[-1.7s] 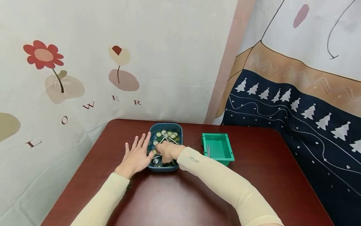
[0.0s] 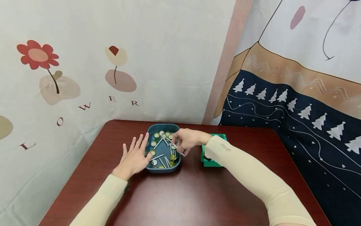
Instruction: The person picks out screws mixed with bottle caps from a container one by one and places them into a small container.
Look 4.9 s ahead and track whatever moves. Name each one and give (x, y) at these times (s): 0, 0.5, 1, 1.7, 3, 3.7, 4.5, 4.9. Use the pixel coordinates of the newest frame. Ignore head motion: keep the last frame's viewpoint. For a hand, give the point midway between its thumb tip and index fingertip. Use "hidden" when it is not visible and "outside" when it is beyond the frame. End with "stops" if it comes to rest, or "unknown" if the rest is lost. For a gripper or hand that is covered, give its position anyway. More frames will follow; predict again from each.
silver metal screw: (178, 150) (194, 147) (207, 144) (212, 147) (209, 152) stops
right hand: (170, 150) (185, 146) (200, 143) (204, 144) (191, 134) (173, 137) (158, 153) (151, 163)

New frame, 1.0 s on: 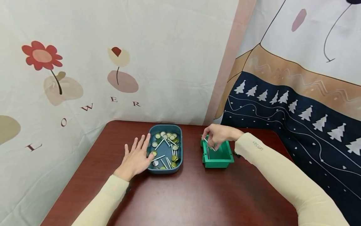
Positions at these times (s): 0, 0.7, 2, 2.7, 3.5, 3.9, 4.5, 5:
silver metal screw: (209, 144) (214, 148) (211, 153) stops
right hand: (202, 144) (205, 145) (193, 134) (175, 138) (160, 153) (153, 163) (156, 161) (158, 157)

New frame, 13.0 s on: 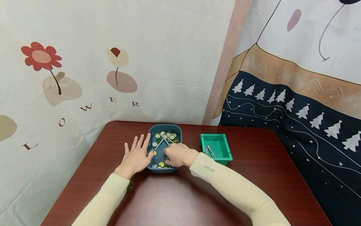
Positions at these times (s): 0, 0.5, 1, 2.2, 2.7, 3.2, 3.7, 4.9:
silver metal screw: (167, 159) (166, 159) hidden (166, 155) (166, 152) (167, 150) (174, 147) (203, 144)
right hand: (159, 160) (160, 162) (159, 161) (158, 154) (158, 151) (159, 149) (166, 149) (194, 141)

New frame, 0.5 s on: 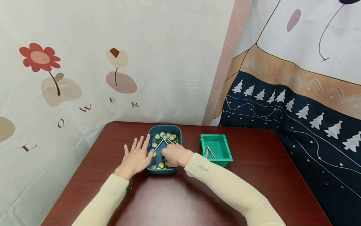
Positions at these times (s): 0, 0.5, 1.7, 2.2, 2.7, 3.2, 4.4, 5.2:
silver metal screw: (165, 160) hidden (165, 156) (165, 152) (166, 151) (173, 148) (203, 144) (215, 144)
right hand: (160, 163) (158, 162) (158, 155) (158, 152) (159, 150) (166, 150) (193, 142) (206, 140)

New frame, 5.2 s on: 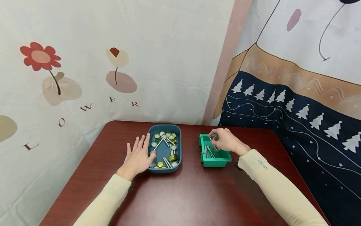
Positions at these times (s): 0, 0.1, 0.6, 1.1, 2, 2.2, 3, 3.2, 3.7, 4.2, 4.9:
silver metal screw: (214, 144) (214, 143) (214, 146) hidden hidden hidden (220, 152) stops
right hand: (205, 140) (205, 140) (204, 144) (204, 145) (190, 142) (184, 144) (164, 154) (160, 156) (156, 162) stops

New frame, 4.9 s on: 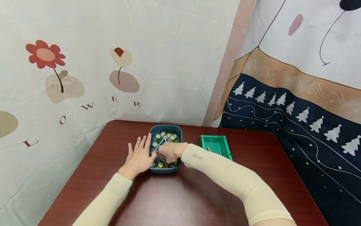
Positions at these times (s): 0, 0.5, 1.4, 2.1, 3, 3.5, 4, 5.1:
silver metal screw: (164, 160) (168, 158) (175, 152) (189, 147) (210, 142) (216, 143) (217, 151) hidden
right hand: (158, 164) (158, 161) (163, 151) (179, 147) (200, 140) (206, 141) (208, 146) (175, 145)

